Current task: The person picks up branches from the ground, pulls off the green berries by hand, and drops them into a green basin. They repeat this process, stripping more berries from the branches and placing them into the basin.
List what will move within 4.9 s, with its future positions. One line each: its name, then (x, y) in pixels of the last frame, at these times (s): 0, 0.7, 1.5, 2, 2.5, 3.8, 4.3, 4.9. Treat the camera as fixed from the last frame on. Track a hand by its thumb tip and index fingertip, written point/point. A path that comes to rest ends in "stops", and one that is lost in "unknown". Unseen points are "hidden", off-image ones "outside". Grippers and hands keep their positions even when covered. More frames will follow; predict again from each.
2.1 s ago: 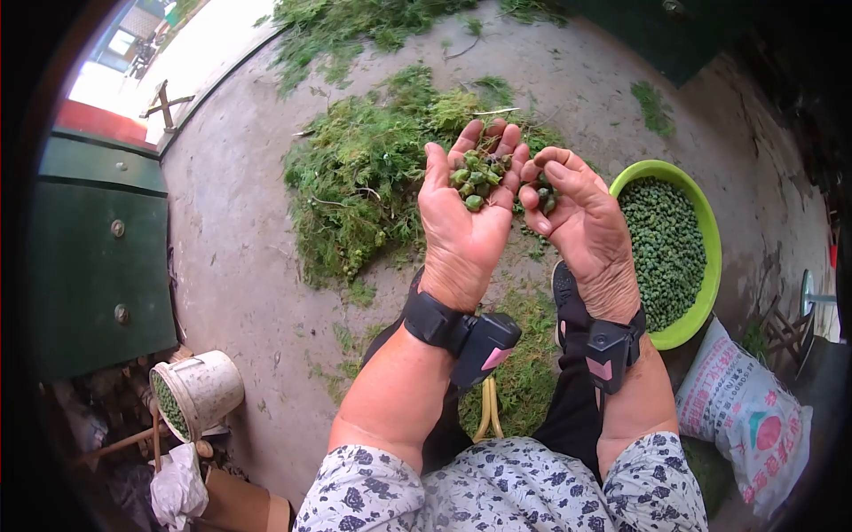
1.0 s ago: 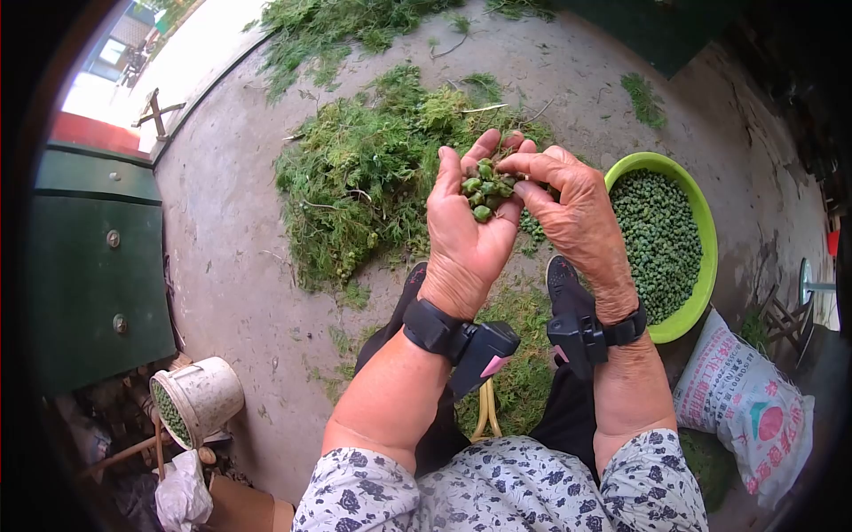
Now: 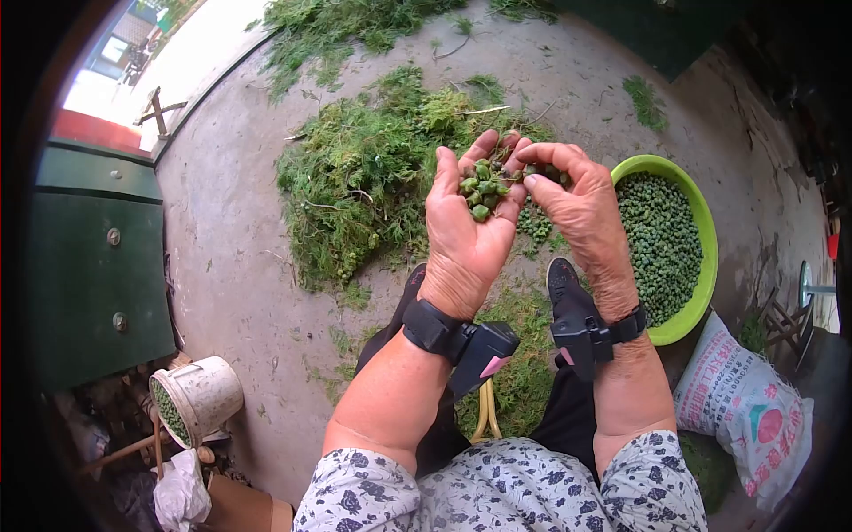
handful of green berries: (483, 188) (498, 194) (535, 203) (535, 205) (537, 208) (533, 212) (542, 218) (539, 219)
small bunch of green berries: (554, 174) (665, 200) hidden hidden hidden hidden hidden hidden
left hand: (439, 148)/(492, 136) (464, 151)/(511, 143) (501, 156)/(554, 151) (503, 157)/(556, 152) (504, 157)/(558, 155) (505, 163)/(557, 160) (510, 164)/(564, 165) (511, 163)/(566, 163)
right hand: (534, 180)/(525, 158) (671, 180)/(670, 176) (621, 192)/(618, 177) (598, 193)/(593, 181) (591, 190)/(591, 177) (608, 183)/(596, 173) (565, 198)/(555, 184) (565, 208)/(563, 187)

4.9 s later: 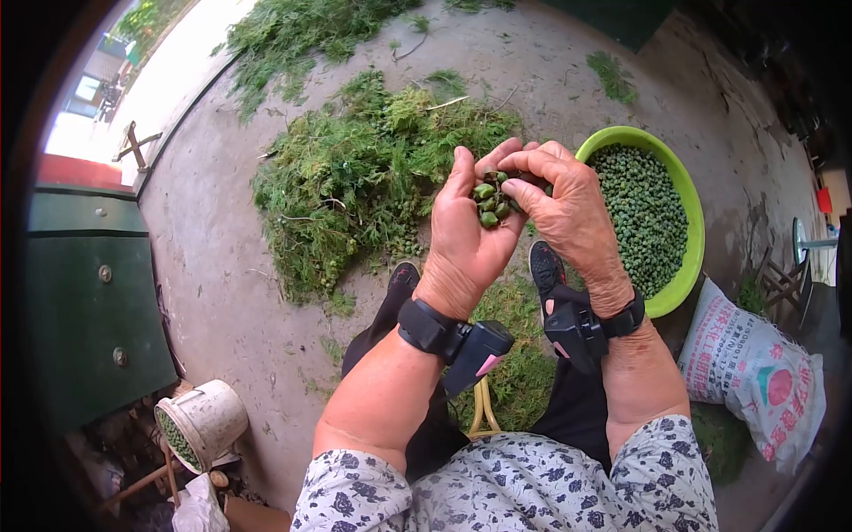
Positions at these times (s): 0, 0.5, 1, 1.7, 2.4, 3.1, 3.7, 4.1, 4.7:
handful of green berries: (491, 201) (481, 190) (478, 191) (478, 192) (471, 201) (474, 202) (475, 201) (458, 197) (379, 263)
small bunch of green berries: hidden hidden (545, 186) (546, 173) (545, 178) (662, 183) hidden hidden hidden
left hand: (453, 148)/(512, 140) (439, 144)/(496, 131) (437, 145)/(493, 131) (438, 145)/(495, 131) (439, 158)/(481, 154) (455, 159)/(481, 165) (452, 159)/(484, 164) (442, 154)/(470, 161) (349, 225)/(385, 216)
right hand: (514, 184)/(508, 164) (537, 177)/(534, 169) (515, 196)/(514, 181) (517, 181)/(510, 164) (556, 148)/(537, 144) (686, 169)/(665, 163) (690, 200)/(720, 199) (693, 169)/(683, 165) (659, 197)/(648, 192)

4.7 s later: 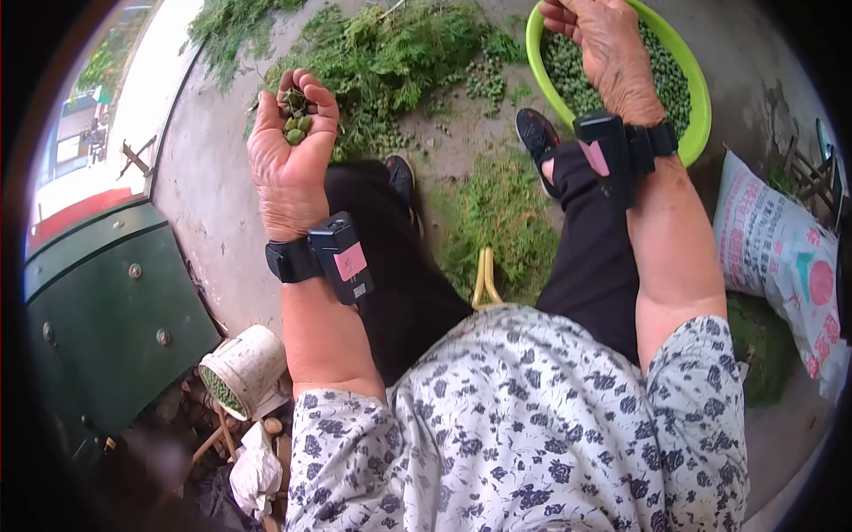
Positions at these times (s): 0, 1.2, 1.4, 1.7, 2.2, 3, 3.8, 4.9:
handful of green berries: (296, 118) (239, 221) (239, 213) hidden hidden hidden hidden hidden
a few green berries: hidden (433, 127) (433, 127) (433, 127) (433, 127) hidden hidden (413, 138)
left hand: (263, 96)/(287, 79) (211, 202)/(220, 187) (215, 189)/(218, 184) (221, 173)/(227, 166) (220, 154)/(225, 148) (221, 154)/(231, 144) stops
right hand: outside (435, 211)/(432, 210) (431, 221)/(429, 220) (435, 226)/(434, 225) (450, 138)/(454, 135) (436, 131)/(431, 124) (429, 151)/(420, 148) (418, 141)/(419, 136)

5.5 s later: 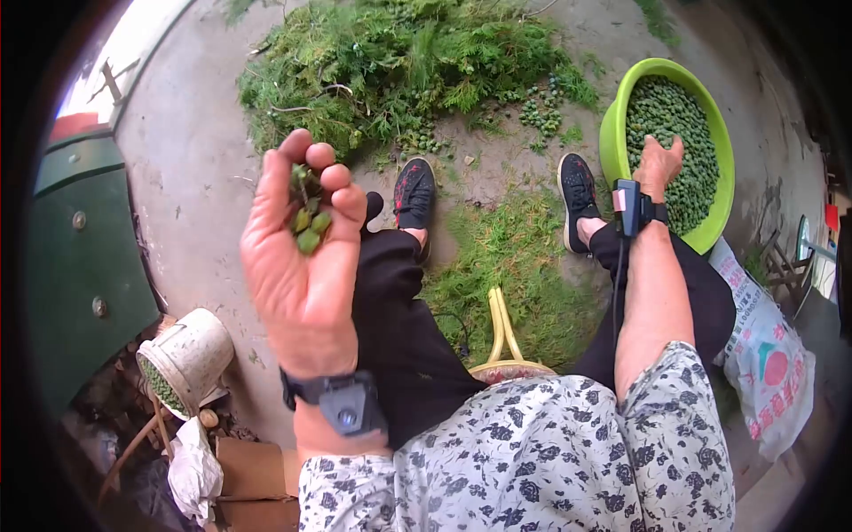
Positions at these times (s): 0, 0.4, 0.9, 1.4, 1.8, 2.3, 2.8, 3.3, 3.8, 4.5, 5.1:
handful of green berries: (307, 215) (345, 332) (425, 474) (417, 468) (433, 464) (403, 410) (380, 408) (393, 415) (387, 422) (394, 417) (406, 410)
left hand: (260, 161)/(292, 141) (286, 288)/(316, 265) (385, 470)/(421, 452) (381, 463)/(409, 446) (390, 465)/(429, 446) (365, 392)/(395, 381) (344, 389)/(368, 382) (358, 397)/(383, 389) (353, 405)/(378, 398) (361, 400)/(387, 392) (368, 391)/(404, 380)
right hand: (649, 137)/(671, 137) (732, 172)/(729, 155) (731, 255)/(729, 240) (720, 260)/(717, 246) (729, 267)/(726, 253) (719, 320)/(717, 301) (669, 302)/(663, 285) (656, 298)/(650, 283) (667, 330)/(662, 315) (688, 371)/(688, 356) (696, 358)/(699, 340)

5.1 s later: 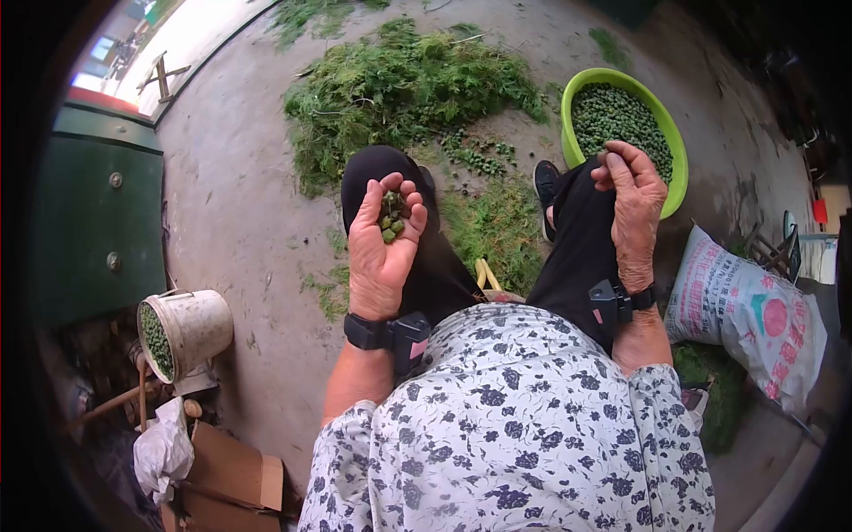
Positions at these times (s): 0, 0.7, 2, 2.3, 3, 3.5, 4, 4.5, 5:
handful of green berries: (391, 218) (484, 204) (484, 219) (481, 216) (492, 221) (490, 223) (486, 217) stops
left hand: (367, 184)/(394, 180) (464, 170)/(499, 169) (469, 178)/(513, 187) (456, 175)/(504, 177) (468, 175)/(517, 182) (462, 175)/(515, 184) (455, 172)/(507, 177) stops
right hand: (612, 156)/(606, 143) (577, 174)/(568, 163) (547, 178)/(543, 167) (527, 194)/(522, 190) (518, 194)/(514, 181) (511, 203)/(499, 198) (508, 204)/(503, 196) (504, 210)/(503, 201) (520, 183)/(512, 181)

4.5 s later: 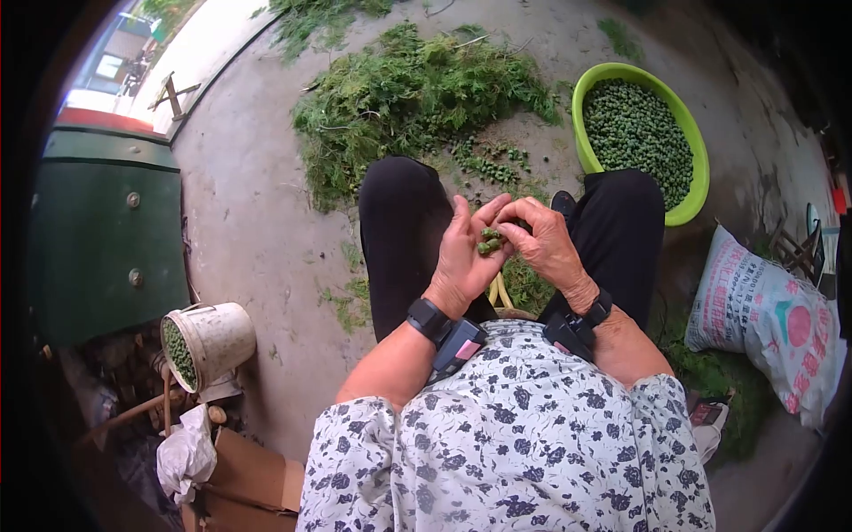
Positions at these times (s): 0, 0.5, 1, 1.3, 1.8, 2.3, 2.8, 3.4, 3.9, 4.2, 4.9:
handful of green berries: (489, 241) (486, 238) (486, 244) (485, 243) (480, 242) (480, 244) (491, 230) (532, 209) (566, 192) (606, 194) hidden
left hand: (453, 196)/(509, 198) (450, 194)/(507, 196) (450, 193)/(507, 198) (448, 193)/(506, 197) (442, 194)/(502, 193) (444, 194)/(505, 193) (443, 193)/(503, 194) (446, 195)/(497, 197) (459, 194)/(494, 201) (469, 201)/(482, 204) (491, 213)/(498, 213)
right hand: (504, 232)/(503, 221) (519, 202)/(510, 201) (512, 228)/(506, 211) (513, 224)/(511, 212) (496, 246)/(489, 233) (495, 246)/(489, 232) (520, 212)/(510, 199) (521, 207)/(511, 204) (581, 181)/(571, 176) (618, 180)/(610, 178) (696, 157)/(685, 157)

